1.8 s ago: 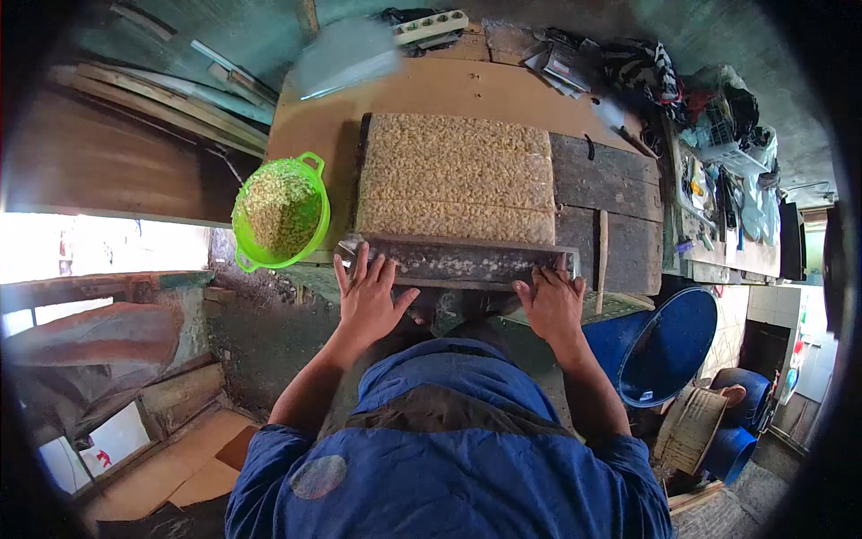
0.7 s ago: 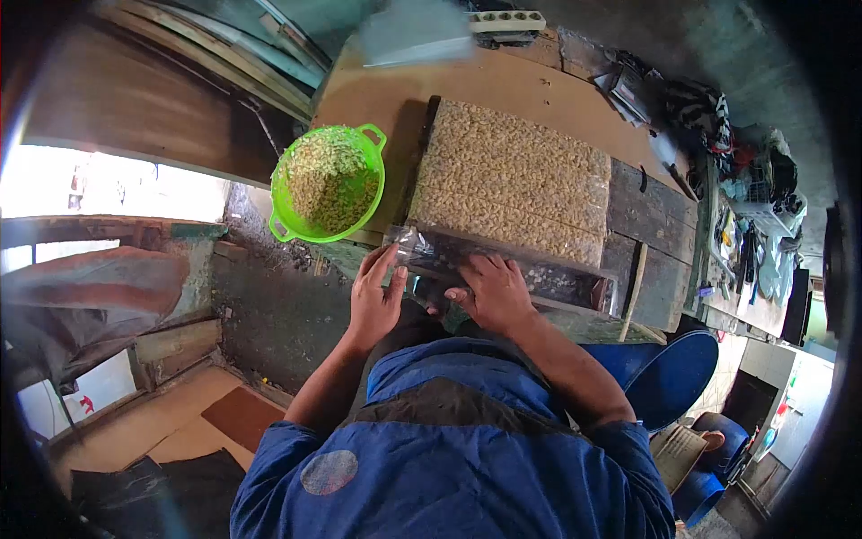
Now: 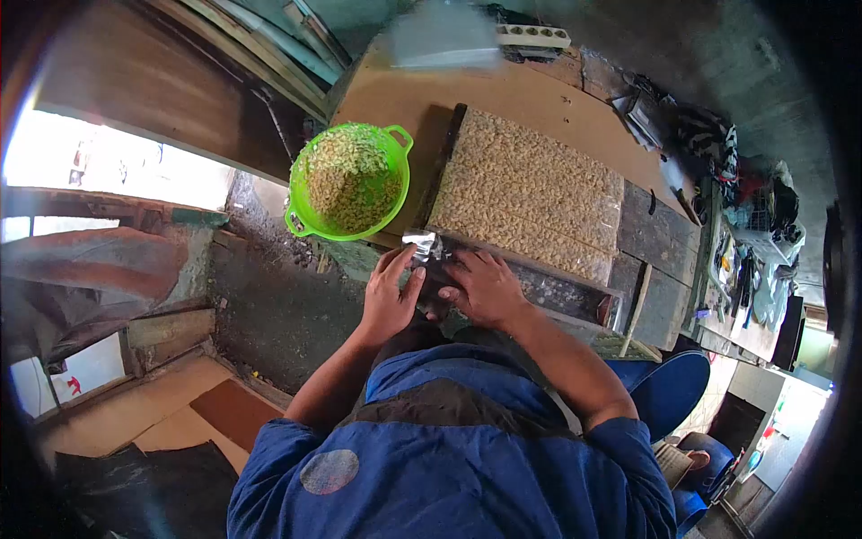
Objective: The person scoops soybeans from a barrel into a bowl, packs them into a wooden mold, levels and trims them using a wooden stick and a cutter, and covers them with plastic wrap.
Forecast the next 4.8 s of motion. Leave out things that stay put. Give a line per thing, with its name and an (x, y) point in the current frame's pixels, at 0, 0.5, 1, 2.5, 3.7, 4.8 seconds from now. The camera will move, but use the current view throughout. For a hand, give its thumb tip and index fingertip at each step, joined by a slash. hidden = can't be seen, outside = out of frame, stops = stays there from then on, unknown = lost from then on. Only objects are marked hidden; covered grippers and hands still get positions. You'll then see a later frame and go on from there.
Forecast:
left hand: (420, 271)/(414, 248) (416, 264)/(412, 243) (421, 269)/(417, 246) (584, 330)/(585, 310) (468, 282)/(457, 235) unknown
right hand: (441, 294)/(448, 266) (435, 288)/(441, 262) (438, 285)/(443, 271) (631, 365)/(625, 349) (572, 311)/(600, 286) (630, 348)/(626, 338)

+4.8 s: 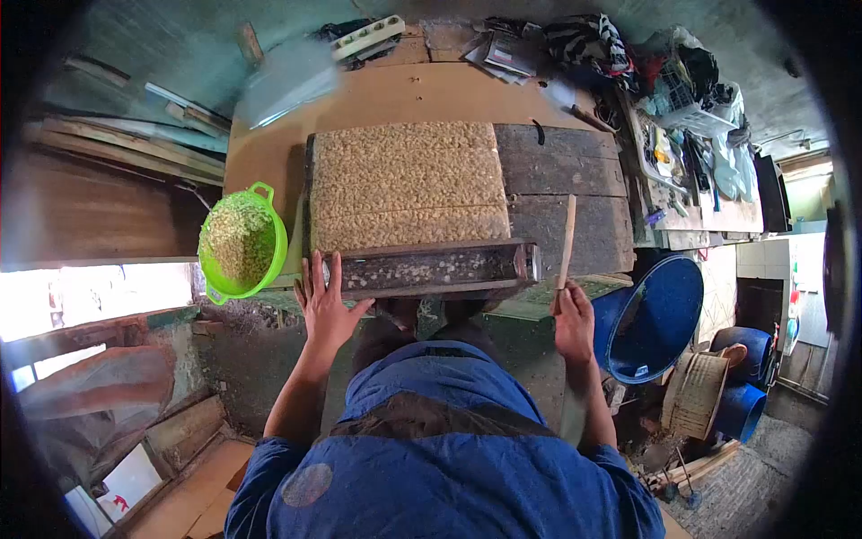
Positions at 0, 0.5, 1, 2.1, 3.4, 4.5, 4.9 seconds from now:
green plastic colander of soybeans: (242, 245) (242, 245) (242, 245) (229, 252) (329, 368) (363, 354) (394, 350)
flat wooden stick: (567, 245) (522, 269) stops
right hand: (566, 289)/(558, 280) (526, 305)/(519, 301) (565, 294)/(566, 279) (453, 329)/(453, 307) (388, 390)/(430, 304) (417, 360)/(455, 300) (450, 365)/(488, 307)

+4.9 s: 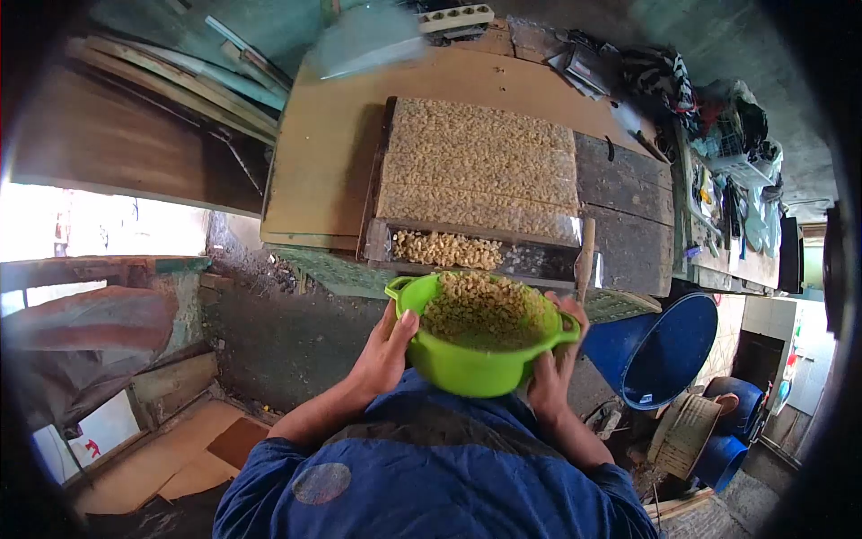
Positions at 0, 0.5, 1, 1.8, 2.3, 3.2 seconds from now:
green plastic colander of soybeans: (480, 330) (533, 331) (569, 324) (478, 322) (433, 318) (515, 326)
left hand: (408, 308)/(416, 290) (459, 305)/(462, 288) (498, 290)/(501, 276) (396, 297)/(418, 284) (351, 304)/(378, 288) (445, 280)/(456, 270)
right hand: (539, 353)/(571, 301) (586, 362)/(617, 308) (613, 340)/(638, 302) (528, 335)/(565, 282) (495, 329)/(528, 277) (565, 338)/(600, 295)

